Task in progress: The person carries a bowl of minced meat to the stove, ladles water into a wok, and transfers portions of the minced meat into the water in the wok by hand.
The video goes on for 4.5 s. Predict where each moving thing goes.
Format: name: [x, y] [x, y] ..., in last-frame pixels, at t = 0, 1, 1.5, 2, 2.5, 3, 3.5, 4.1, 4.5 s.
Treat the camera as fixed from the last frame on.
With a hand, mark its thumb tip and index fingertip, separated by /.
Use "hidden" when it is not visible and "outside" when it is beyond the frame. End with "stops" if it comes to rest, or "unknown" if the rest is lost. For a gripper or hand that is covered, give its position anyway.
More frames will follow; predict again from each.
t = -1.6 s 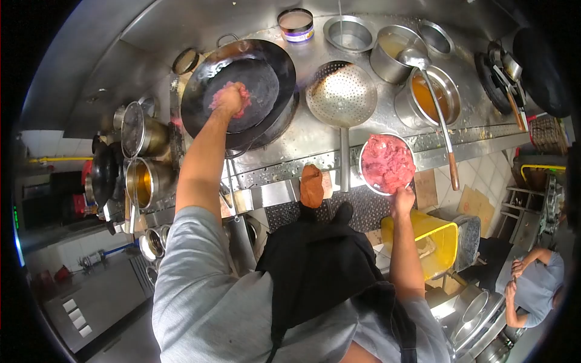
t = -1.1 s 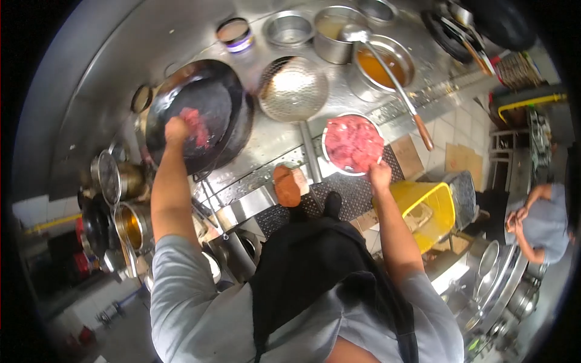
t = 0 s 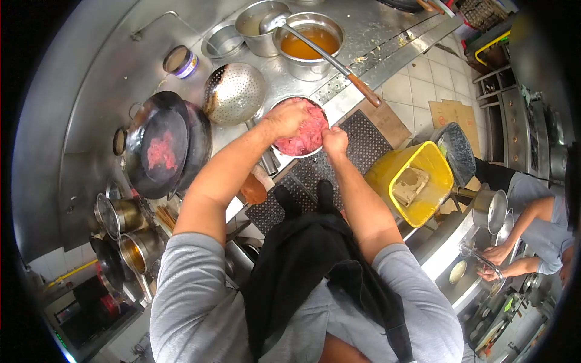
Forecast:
handful of minced meat: [296, 121] [155, 134] [150, 139] hidden hidden hidden hidden hidden hidden
handful of minced meat: hidden hidden hidden hidden hidden hidden [294, 116] [242, 96] [160, 131]
left hand: [297, 128]/[311, 117] [160, 131]/[160, 123] [145, 134]/[143, 131] [236, 124]/[229, 110] [304, 125]/[280, 105] [309, 132]/[305, 107] [299, 122]/[302, 112] [243, 98]/[252, 81] [165, 127]/[168, 117]

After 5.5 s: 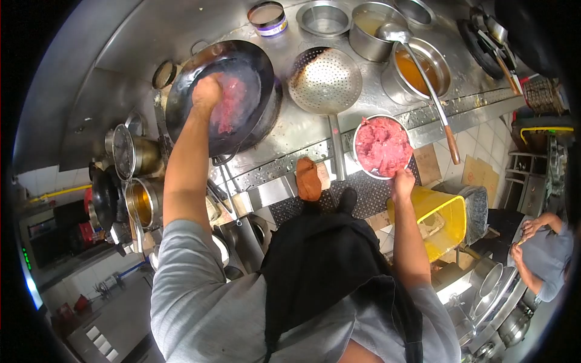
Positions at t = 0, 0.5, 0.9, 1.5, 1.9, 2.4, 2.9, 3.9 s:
handful of minced meat: hidden hidden hidden hidden [392, 146] [351, 100] [212, 98] [196, 103]
left hand: [221, 81]/[221, 73] [335, 121]/[331, 124] [340, 124]/[334, 122] [392, 154]/[400, 152] [393, 153]/[400, 144] [356, 104]/[367, 87] [213, 100]/[212, 87] [195, 96]/[191, 94]

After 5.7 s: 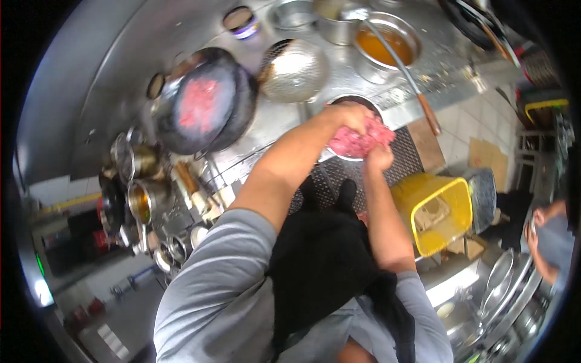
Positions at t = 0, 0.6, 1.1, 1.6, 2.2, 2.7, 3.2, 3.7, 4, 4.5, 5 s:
handful of minced meat: [363, 132] [332, 111] [214, 73] [201, 76] [199, 79] hidden hidden hidden hidden hidden hidden
handful of minced meat: hidden hidden hidden hidden hidden hidden hidden [355, 137] [348, 127] [350, 108] [214, 82]
left hand: [362, 135]/[370, 121] [336, 112]/[346, 92] [216, 73]/[226, 57] [199, 71]/[203, 65] [197, 65]/[199, 62] [382, 134]/[392, 130] [370, 134]/[375, 114] [359, 151]/[367, 136] [343, 136]/[356, 125] [347, 115]/[355, 103] [219, 88]/[224, 79]

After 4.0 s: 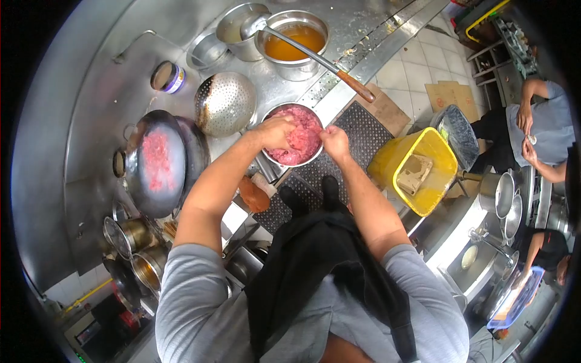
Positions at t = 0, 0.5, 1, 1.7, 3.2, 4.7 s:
handful of minced meat: [287, 133] [276, 118] [157, 147] [152, 155] hidden hidden
handful of minced meat: hidden hidden hidden hidden [287, 142] [160, 155]
left hand: [286, 144]/[294, 128] [276, 125]/[279, 111] [163, 150]/[165, 140] [154, 145]/[150, 140] [293, 149]/[291, 125] [156, 150]/[158, 135]

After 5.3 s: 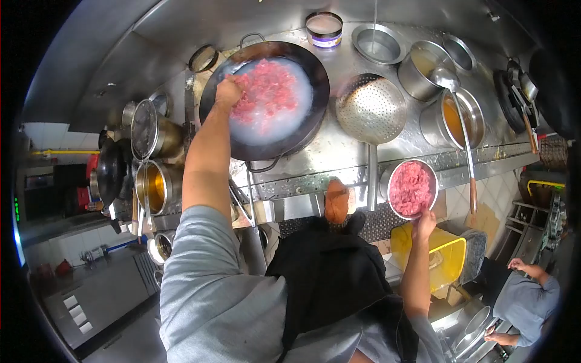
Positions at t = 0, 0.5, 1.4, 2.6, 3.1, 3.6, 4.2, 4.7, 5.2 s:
handful of minced meat: hidden hidden [423, 190] [425, 185] [379, 118] [251, 106] hidden hidden hidden
left hand: [247, 85]/[242, 78] [251, 72]/[251, 69] [426, 202]/[426, 190] [425, 188]/[432, 184] [376, 113]/[384, 96] [258, 104]/[257, 94] [396, 161]/[404, 150] [408, 210]/[414, 204] [407, 194]/[413, 195]

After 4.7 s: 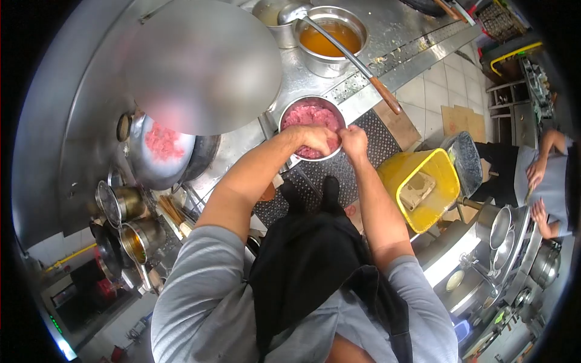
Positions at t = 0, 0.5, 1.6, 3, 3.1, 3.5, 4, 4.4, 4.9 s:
steel bowl of minced meat: [312, 128] [313, 130] [310, 129] [313, 132] [314, 133] [314, 133] [317, 133] [324, 140] [406, 238]
handful of minced meat: hidden hidden [315, 136] [308, 132] [308, 132] [243, 113] [152, 134] [158, 135] hidden
left hand: [324, 151]/[332, 142] [307, 138]/[316, 134] [326, 150]/[323, 125] [302, 118]/[309, 115] [299, 116]/[309, 114] [226, 107]/[239, 90] [148, 122]/[147, 119] [157, 128]/[155, 120] [152, 94]/[154, 90]
right hand: [344, 130]/[343, 134] [344, 133]/[345, 136] [338, 132]/[339, 132] [340, 134]/[339, 136] [341, 136]/[340, 137] [340, 136]/[339, 136] [342, 138]/[341, 138] [352, 153]/[349, 155] [412, 261]/[408, 266]

